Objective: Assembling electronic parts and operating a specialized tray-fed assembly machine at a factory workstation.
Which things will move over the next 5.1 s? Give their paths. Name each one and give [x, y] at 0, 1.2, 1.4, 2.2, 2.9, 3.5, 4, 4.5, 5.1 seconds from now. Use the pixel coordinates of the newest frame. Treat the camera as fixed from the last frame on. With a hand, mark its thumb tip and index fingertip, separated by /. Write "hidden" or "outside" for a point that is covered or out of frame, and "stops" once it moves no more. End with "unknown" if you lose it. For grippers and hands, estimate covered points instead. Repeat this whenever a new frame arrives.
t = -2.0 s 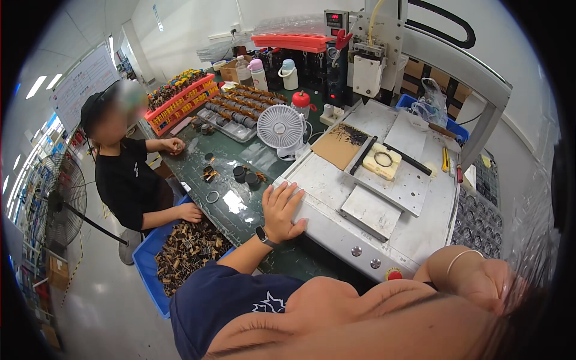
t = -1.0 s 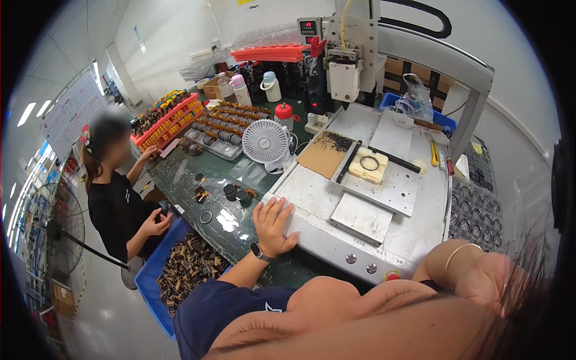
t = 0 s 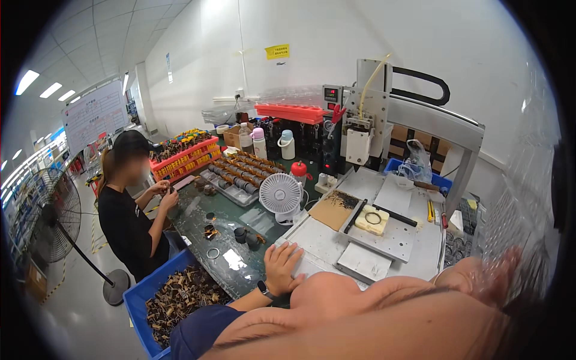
clear plastic compartment tray: [520, 198] hidden hidden hidden hidden hidden hidden hidden [496, 218]

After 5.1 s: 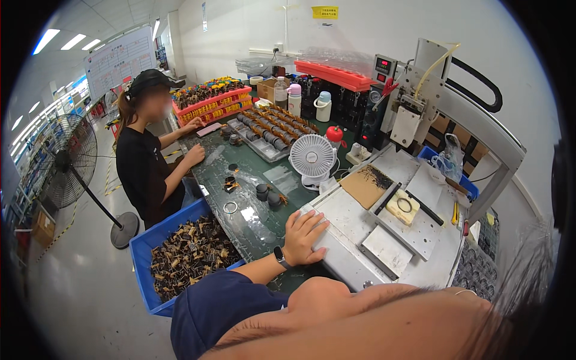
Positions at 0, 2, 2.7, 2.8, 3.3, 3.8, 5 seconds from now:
clear plastic compartment tray: [526, 256] hidden [526, 228] [525, 216] [512, 109] [321, 143] [301, 74]
left hand: [325, 249]/[326, 223] [324, 249]/[325, 224] [325, 249]/[326, 223] [325, 249]/[326, 223] [322, 206]/[316, 172] [270, 223]/[233, 279] [240, 93]/[230, 98]

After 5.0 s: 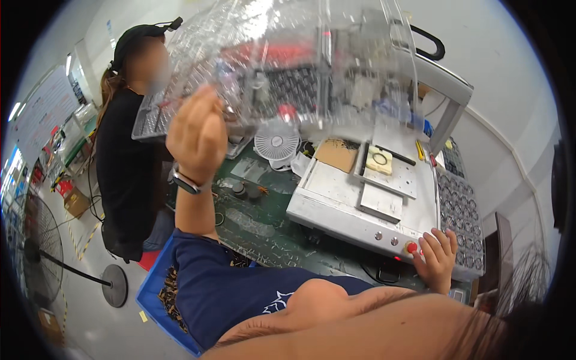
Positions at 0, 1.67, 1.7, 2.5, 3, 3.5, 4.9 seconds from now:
clear plastic compartment tray: [288, 72] [428, 119] [427, 119] [378, 73] [363, 62] [360, 62] outside
left hand: [220, 104]/[216, 114] [294, 77]/[291, 87] [294, 77]/[292, 87] [287, 75]/[286, 75] [270, 77]/[266, 77] [266, 79]/[262, 78] [244, 1]/outside

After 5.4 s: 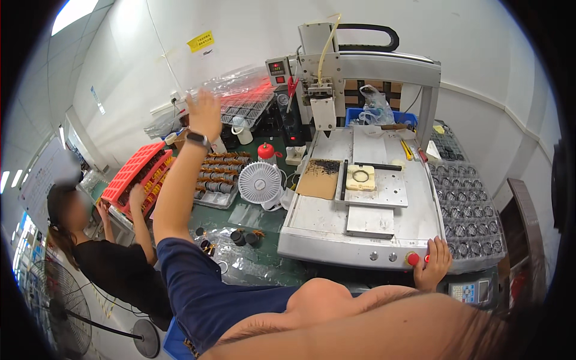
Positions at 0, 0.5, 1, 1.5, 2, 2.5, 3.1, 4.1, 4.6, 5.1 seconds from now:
thin dark metal ring: [360, 176] [360, 176] [305, 222] [256, 259] [220, 283] [228, 263] hidden [224, 266] stops
left hand: [216, 114]/[216, 100] [297, 308]/[331, 291] [375, 180]/[359, 172] [367, 185]/[351, 165] [226, 286]/[211, 279] [232, 267]/[222, 262] [238, 259]/[230, 250] [334, 162]/[328, 150] [338, 164]/[335, 155] [336, 164]/[335, 156]

